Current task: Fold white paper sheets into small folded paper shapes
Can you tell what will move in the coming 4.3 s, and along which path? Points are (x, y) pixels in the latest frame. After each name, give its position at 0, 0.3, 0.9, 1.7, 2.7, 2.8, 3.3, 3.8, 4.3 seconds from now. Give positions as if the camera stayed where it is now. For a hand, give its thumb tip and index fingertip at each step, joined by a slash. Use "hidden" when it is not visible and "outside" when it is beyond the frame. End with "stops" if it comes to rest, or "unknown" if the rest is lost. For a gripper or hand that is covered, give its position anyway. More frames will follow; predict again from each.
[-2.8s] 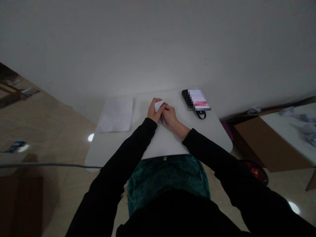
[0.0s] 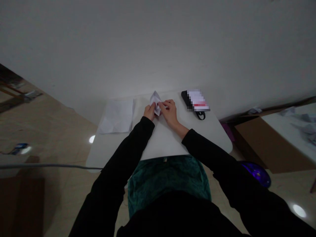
small folded white paper shape: (156, 101) (159, 105) (159, 107) (160, 109) (158, 102) (158, 101) (158, 101) (162, 100) (158, 103)
left hand: (156, 100)/(158, 105) (159, 103)/(161, 109) (158, 104)/(159, 108) (159, 108)/(159, 105) (160, 106)/(160, 106) (158, 105)/(160, 107) (158, 105)/(158, 105) (161, 108)/(160, 104) (154, 102)/(157, 105)
right hand: (159, 103)/(159, 105) (161, 101)/(162, 103) (159, 104)/(161, 110) (159, 108)/(158, 110) (159, 105)/(157, 113) (160, 105)/(157, 111) stops

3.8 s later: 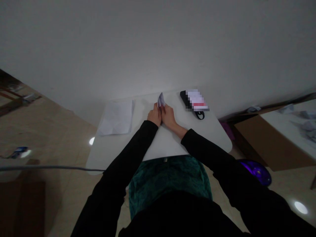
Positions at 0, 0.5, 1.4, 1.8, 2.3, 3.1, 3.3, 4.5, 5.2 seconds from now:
small folded white paper shape: (161, 101) (157, 103) (157, 107) (157, 107) (158, 102) (158, 102) (158, 103) (158, 105) (158, 106)
left hand: (160, 108)/(159, 105) (153, 103)/(156, 106) (158, 106)/(160, 110) unknown
right hand: (161, 106)/(159, 110) (155, 105)/(157, 111) (158, 102)/(160, 107) (157, 104)/(159, 106) (160, 100)/(162, 102) (159, 103)/(162, 104) (159, 103)/(161, 103) stops

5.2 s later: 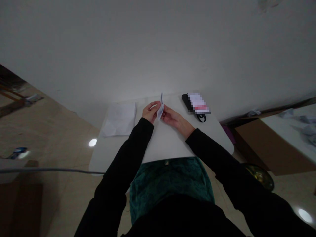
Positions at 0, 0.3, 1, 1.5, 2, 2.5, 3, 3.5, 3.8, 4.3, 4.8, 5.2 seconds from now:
small folded white paper shape: (161, 109) (160, 109) (159, 111) (160, 114) (159, 104) (161, 101) (163, 100) (161, 101) (161, 103) (161, 104) (162, 103) (158, 98)
right hand: (160, 107)/(162, 106) (160, 108)/(161, 106) (160, 109)/(163, 107) (159, 107)/(164, 108) (163, 103)/(164, 104) (164, 106)/(166, 102) (163, 106)/(166, 101) (161, 105)/(167, 98) (164, 105)/(167, 97) (167, 108)/(166, 107) (171, 105)/(168, 103) (166, 102)/(162, 98)

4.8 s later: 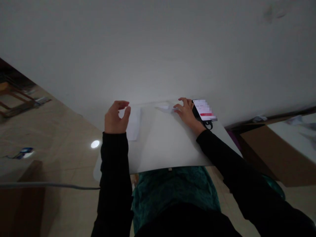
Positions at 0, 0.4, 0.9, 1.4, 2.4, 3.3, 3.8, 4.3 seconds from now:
creased white paper sheet: (130, 123) (130, 123) (130, 123) (128, 123) (130, 124) (112, 101) (161, 123) (167, 118)
left hand: (130, 109)/(128, 105) (142, 121)/(130, 119) (141, 114)/(126, 108) (139, 111)/(130, 112) (137, 111)/(132, 111) (83, 86)/(86, 96) (151, 108)/(148, 111) (159, 110)/(157, 112)
right hand: (176, 110)/(174, 108) (171, 107)/(167, 103) (164, 127)/(162, 126) (164, 127)/(161, 125) (164, 127)/(161, 125) (163, 122)/(161, 116) (167, 116)/(167, 118) (176, 110)/(177, 104)

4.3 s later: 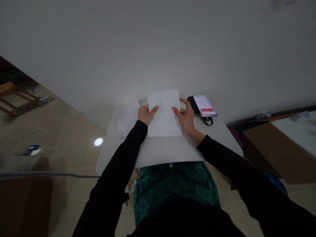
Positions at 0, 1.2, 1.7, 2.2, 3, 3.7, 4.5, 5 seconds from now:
creased white paper sheet: (164, 114) (161, 106) (162, 115) (163, 116) (164, 115) (165, 115) (168, 114) (168, 113)
left hand: (158, 106)/(156, 109) (159, 110)/(155, 106) (156, 106)/(154, 108) (164, 108)/(157, 104) (164, 108)/(157, 105) (164, 108)/(159, 106) (169, 108)/(162, 108) (165, 104)/(159, 105)
right hand: (175, 107)/(176, 101) (177, 105)/(176, 112) (173, 110)/(178, 116) (173, 112)/(177, 116) (173, 111)/(176, 115) (172, 111)/(176, 115) (167, 104)/(170, 108) (166, 97)/(168, 104)

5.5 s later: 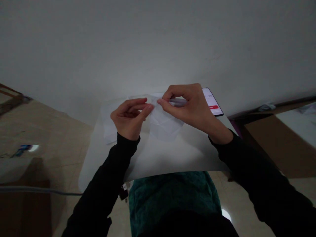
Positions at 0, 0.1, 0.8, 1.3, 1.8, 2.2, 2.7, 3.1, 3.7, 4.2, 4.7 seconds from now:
creased white paper sheet: (163, 119) (164, 120) (167, 121) (166, 128) (171, 103) (165, 103) (161, 107) (163, 110) (167, 103) (168, 110) (169, 114)
left hand: (153, 105)/(145, 101) (153, 105)/(146, 103) (156, 106)/(151, 106) (158, 108)/(151, 108) (154, 117)/(136, 109) (147, 117)/(140, 120) (139, 110)/(128, 124) (138, 114)/(129, 112) (135, 117)/(126, 117) (164, 114)/(158, 103) (175, 95)/(168, 92)
right hand: (158, 103)/(166, 108) (159, 102)/(167, 107) (160, 103)/(168, 108) (160, 105)/(161, 106) (188, 66)/(185, 77) (186, 67)/(183, 78) (184, 71)/(183, 80) (184, 73)/(182, 79) (187, 70)/(183, 74) (175, 81)/(172, 86) (171, 87)/(168, 91)

